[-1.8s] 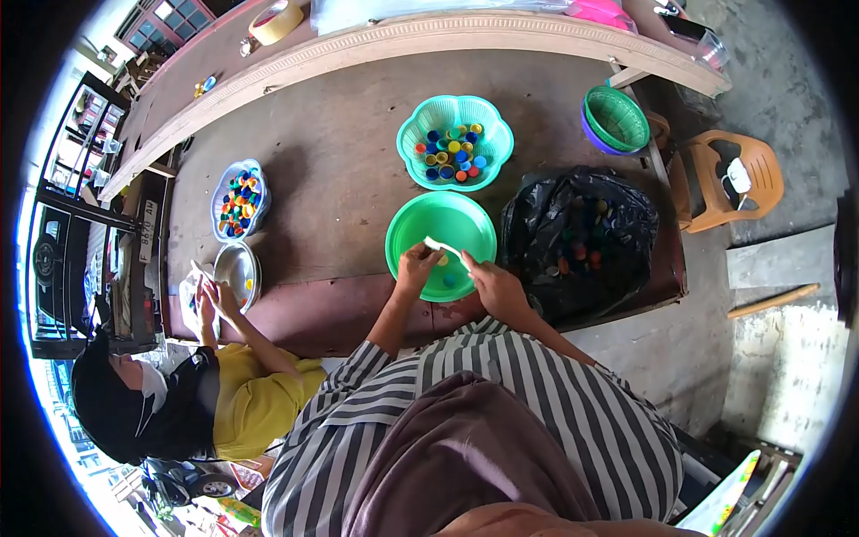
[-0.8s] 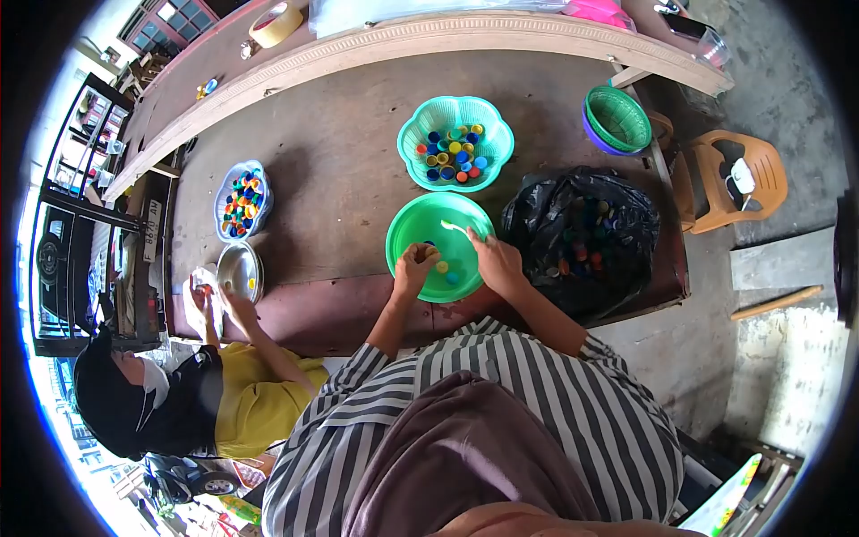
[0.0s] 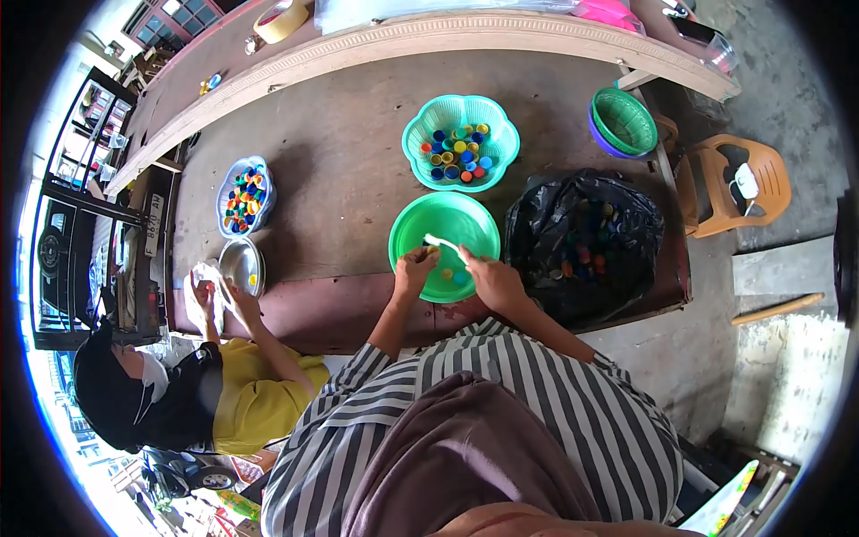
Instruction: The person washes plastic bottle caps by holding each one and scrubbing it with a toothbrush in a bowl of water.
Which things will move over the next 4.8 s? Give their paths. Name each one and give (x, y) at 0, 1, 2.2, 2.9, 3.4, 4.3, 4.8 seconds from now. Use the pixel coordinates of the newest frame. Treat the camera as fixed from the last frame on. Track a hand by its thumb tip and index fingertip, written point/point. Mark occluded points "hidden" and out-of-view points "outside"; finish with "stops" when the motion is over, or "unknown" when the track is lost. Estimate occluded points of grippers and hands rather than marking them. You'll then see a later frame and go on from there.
white and green toothbrush: (447, 244) (445, 256) (460, 247) (482, 259) (513, 223) (471, 251) (454, 246)
dark bottle cap: (425, 251) (425, 255) (425, 253) (431, 205) hidden hidden hidden
left hand: (436, 253)/(436, 253) (442, 257)/(435, 248) (430, 253)/(428, 250) (439, 205)/(438, 194) (474, 262)/(473, 241) (452, 245)/(459, 241) (432, 248)/(441, 238)
right hand: (473, 272)/(464, 249) (478, 278)/(465, 255) (489, 274)/(479, 252) (514, 285)/(505, 264) (532, 253)/(529, 233) (496, 283)/(489, 258) (489, 281)/(479, 254)

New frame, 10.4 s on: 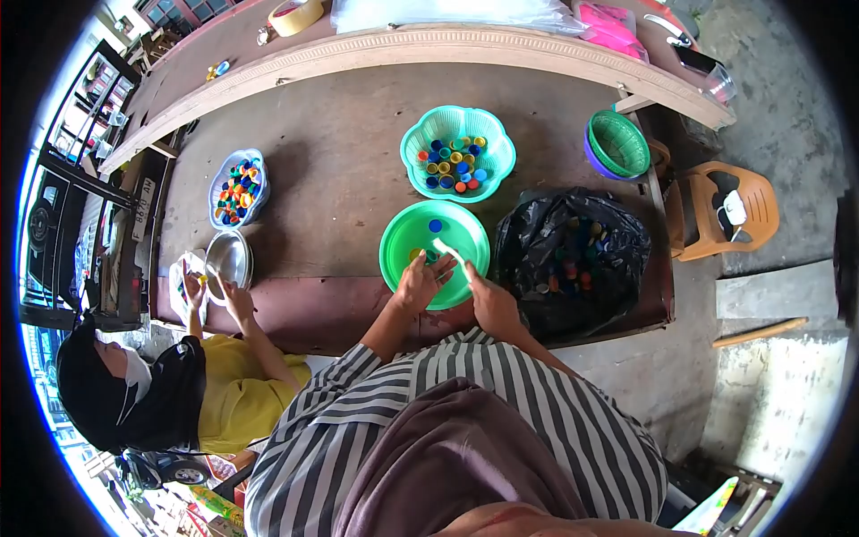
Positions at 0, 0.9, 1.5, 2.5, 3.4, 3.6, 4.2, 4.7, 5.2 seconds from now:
white and green toothbrush: (452, 252) (455, 260) (462, 245) (465, 254) (483, 247) (488, 245) (463, 261) (454, 261) (458, 268)
teal bottle cap: (431, 256) (430, 252) (432, 252) (431, 258) (445, 164) hidden hidden hidden hidden
yellow bottle cap: (415, 255) (415, 255) (415, 255) (415, 255) (415, 255) (420, 255) (437, 253) (433, 262) (431, 263)
left hand: (423, 250)/(439, 249) (422, 245)/(440, 241) (428, 245)/(442, 248) (425, 251)/(442, 251) (450, 174)/(440, 155) (438, 225)/(438, 211) (427, 248)/(437, 246) (426, 259)/(432, 251) (431, 261)/(429, 253)
right hand: (472, 290)/(469, 266) (469, 291)/(466, 267) (479, 283)/(479, 259) (479, 291)/(478, 268) (497, 277)/(497, 261) (499, 274)/(500, 257) (474, 288)/(472, 267) stops

